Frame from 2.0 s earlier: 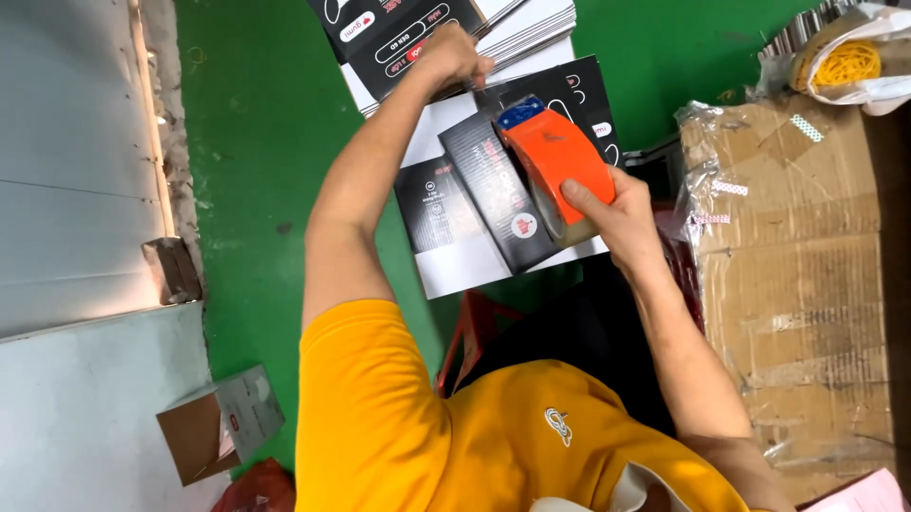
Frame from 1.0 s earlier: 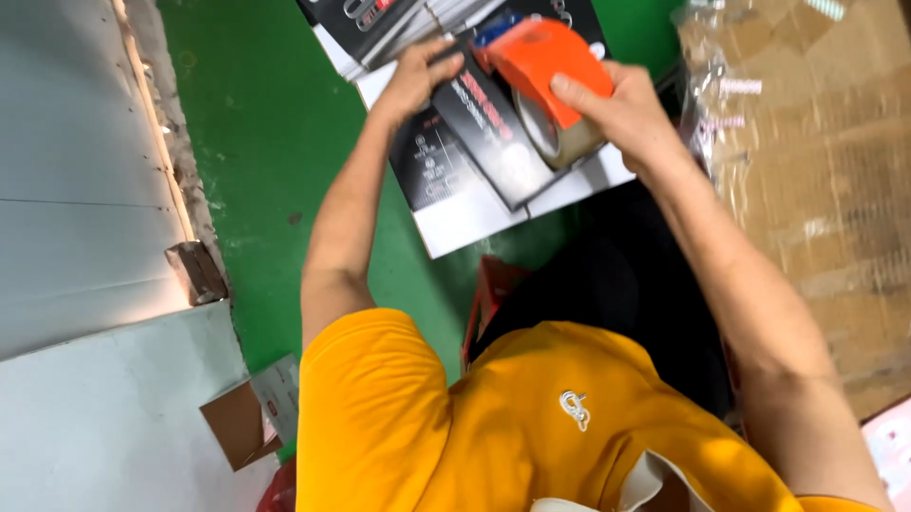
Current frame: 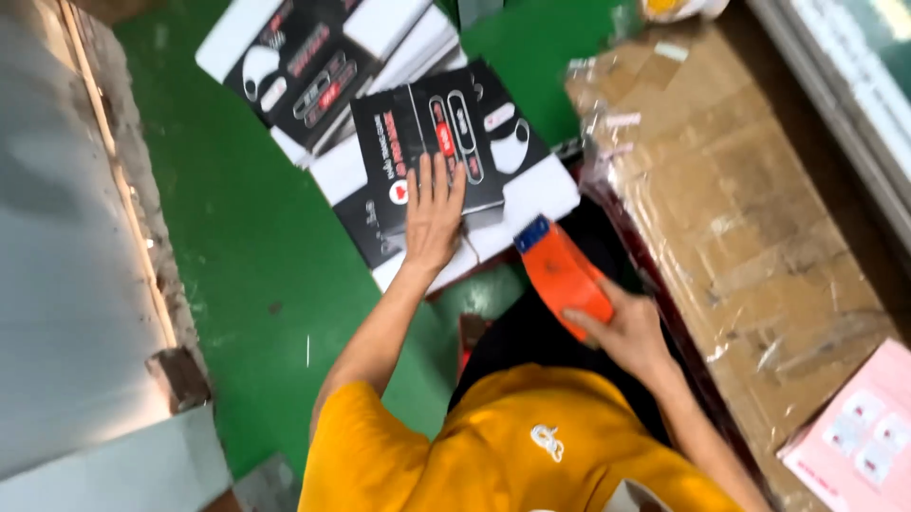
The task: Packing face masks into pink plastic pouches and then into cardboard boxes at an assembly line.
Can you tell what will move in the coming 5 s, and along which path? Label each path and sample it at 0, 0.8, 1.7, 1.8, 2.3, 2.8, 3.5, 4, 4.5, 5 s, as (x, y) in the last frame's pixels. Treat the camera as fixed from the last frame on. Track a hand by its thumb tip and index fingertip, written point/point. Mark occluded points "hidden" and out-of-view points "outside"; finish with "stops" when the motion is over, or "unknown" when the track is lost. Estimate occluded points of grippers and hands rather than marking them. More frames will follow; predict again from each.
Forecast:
orange tape dispenser: (564, 277) (708, 196) (743, 175) (743, 175) (743, 175) (743, 175) (743, 175) (743, 175) (743, 175) (719, 164)
black and white cardboard carton: (498, 164) (498, 164) (469, 191) (475, 186) (475, 174) (466, 178) (460, 195) (455, 157) (437, 166) (447, 172)
left hand: (452, 211)/(456, 157) (493, 262)/(472, 190) (438, 185)/(429, 185) (452, 203)/(449, 183) (409, 200)/(408, 189) (463, 177)/(425, 169) (424, 152)/(312, 84) (412, 142)/(351, 77) (399, 151)/(349, 101) (411, 149)/(367, 98)
right hand: (569, 313)/(583, 272) (667, 262)/(706, 232) (513, 66)/(551, 22) (498, 47)/(543, 9) (554, 69)/(561, 9) (477, 188)/(475, 133) (526, 152)/(526, 126) (521, 138)/(509, 126) (679, 192)/(743, 158) (708, 206)/(735, 189)

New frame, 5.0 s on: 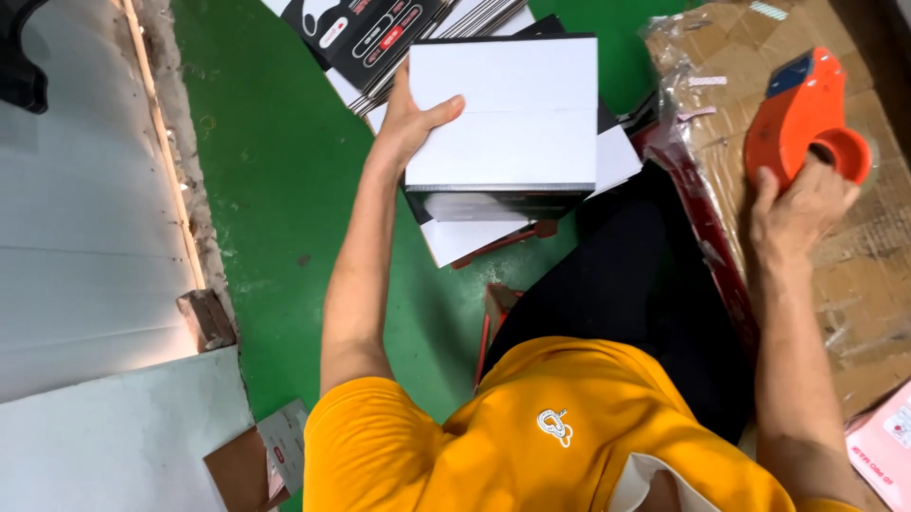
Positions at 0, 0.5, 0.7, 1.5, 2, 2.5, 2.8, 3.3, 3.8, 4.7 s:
orange tape dispenser: (801, 128) (574, 71) (484, 77) (490, 83) (476, 93) (743, 143) (710, 156) (559, 97) (570, 112) (570, 112)
black and white cardboard carton: (501, 125) (506, 143) (508, 155) (519, 166) (517, 165) (499, 133) (496, 141) (466, 115) (471, 103) (433, 76)
left hand: (463, 102)/(420, 48) (465, 111)/(430, 50) (435, 103)/(422, 78) (422, 116)/(427, 113) (431, 153)/(417, 129) (412, 151)/(405, 130) (412, 153)/(401, 109) (449, 203)/(436, 124) (458, 203)/(438, 126) (485, 165)/(441, 92)
right hand: (771, 184)/(804, 166) (661, 61)/(637, 56) (543, 54)/(526, 53) (506, 57)/(495, 55) (485, 69)/(487, 78) (746, 136)/(731, 125) (724, 153)/(727, 136) (546, 139)/(568, 119) (557, 80)/(536, 53) (494, 147)/(484, 121)

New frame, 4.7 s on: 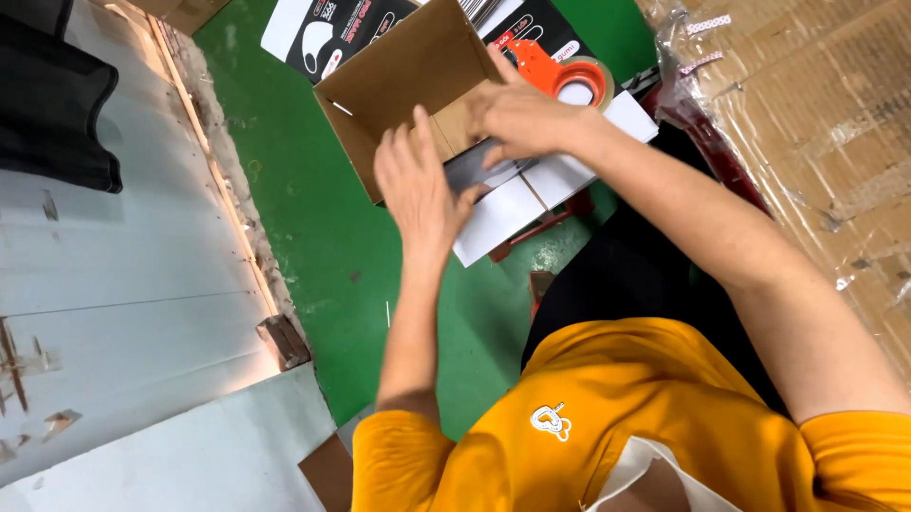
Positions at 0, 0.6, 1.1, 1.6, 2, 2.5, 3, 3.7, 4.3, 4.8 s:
black and white cardboard carton: (416, 107) (428, 159) (468, 136) stops
left hand: (481, 181)/(425, 121) (506, 234)/(469, 207) (766, 236)/(787, 213) outside outside outside outside (910, 152)/outside outside outside
right hand: (491, 160)/(477, 136) (512, 94)/(522, 82) outside unknown

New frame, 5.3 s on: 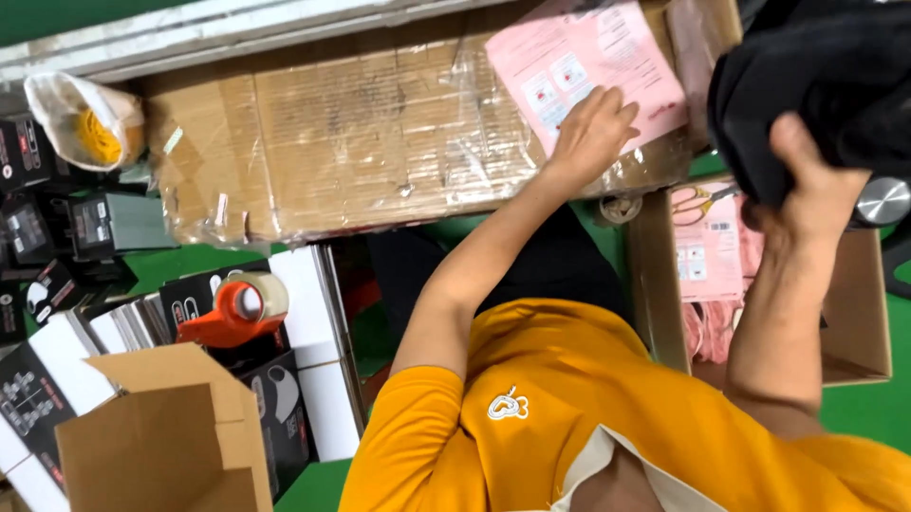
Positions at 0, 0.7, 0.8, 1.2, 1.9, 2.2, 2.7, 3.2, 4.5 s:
stack of black face masks: (811, 100) (587, 109) (583, 101) (592, 94) hidden hidden hidden hidden hidden
pink plastic pouch: (584, 74) (548, 161) (519, 169) (504, 231) (501, 183) (493, 180) (331, 190) (243, 142) (261, 161)
left hand: (636, 133)/(628, 118) (565, 97)/(537, 19) (553, 98)/(523, 33) (569, 202)/(549, 84) (512, 142)/(502, 109) (511, 127)/(499, 114) (282, 127)/(264, 110) (342, 148)/(299, 123) (467, 124)/(437, 96)
right hand: (779, 125)/(829, 86) (587, 110)/(606, 58) (594, 109)/(587, 77) (604, 129)/(601, 94) (530, 152)/(522, 125) (539, 105)/(558, 106) (408, 119)/(434, 121) (355, 89)/(347, 52) (540, 99)/(566, 28)

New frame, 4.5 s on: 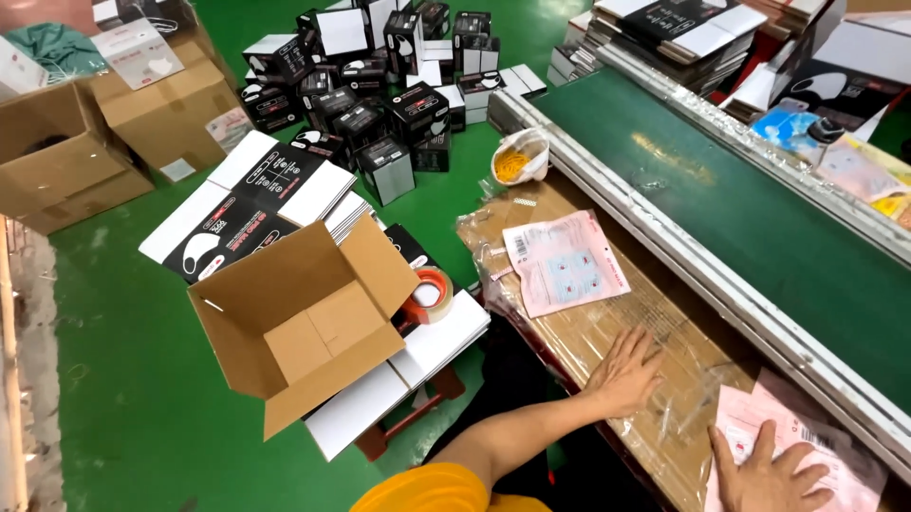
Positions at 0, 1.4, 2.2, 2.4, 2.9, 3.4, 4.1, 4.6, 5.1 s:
stack of black face masks: hidden hidden hidden hidden hidden hidden (757, 364) (669, 347) (661, 350)
left hand: (661, 384)/(662, 351) (663, 386)/(665, 354) (657, 375)/(658, 347) (641, 361)/(648, 330) (630, 360)/(641, 333) (628, 353)/(628, 313) (663, 372)/(676, 281) (645, 379)/(643, 288) (635, 372)/(657, 298)
right hand: (713, 432)/(772, 419) (720, 477)/(724, 448) (736, 431)/(774, 424) (746, 440)/(757, 441) (726, 298)/(816, 258) unknown

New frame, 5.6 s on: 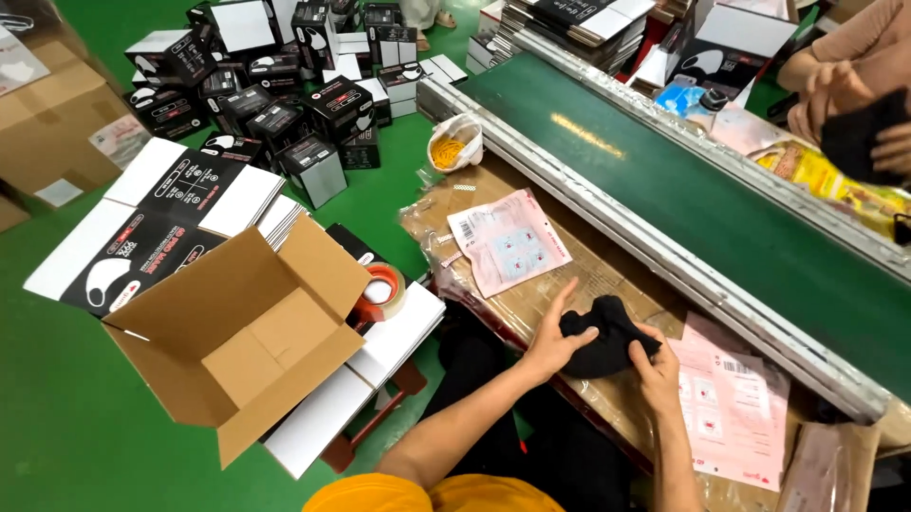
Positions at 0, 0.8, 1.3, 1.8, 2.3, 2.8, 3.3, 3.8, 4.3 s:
stack of black face masks: (605, 337) (623, 337) (614, 341) (629, 375) outside outside (803, 472) (833, 441) hidden
pink plastic pouch: (729, 412) (729, 412) (729, 412) (729, 412) (729, 412) (687, 396) (728, 378) (749, 401) (716, 416)
left hand: (597, 336)/(576, 278) (559, 320)/(604, 319) (608, 350)/(611, 300) (597, 367)/(596, 359) (731, 396)/(739, 389) (692, 444)/(703, 434) (764, 433)/(765, 423) (770, 386)/(765, 383) (779, 462)/(774, 420)
right hand: (631, 345)/(631, 328) (658, 334)/(665, 320) (603, 361)/(639, 318) (615, 375)/(665, 309) outside outside (780, 463)/(813, 458) (800, 461)/(806, 449) (749, 461)/(747, 422)

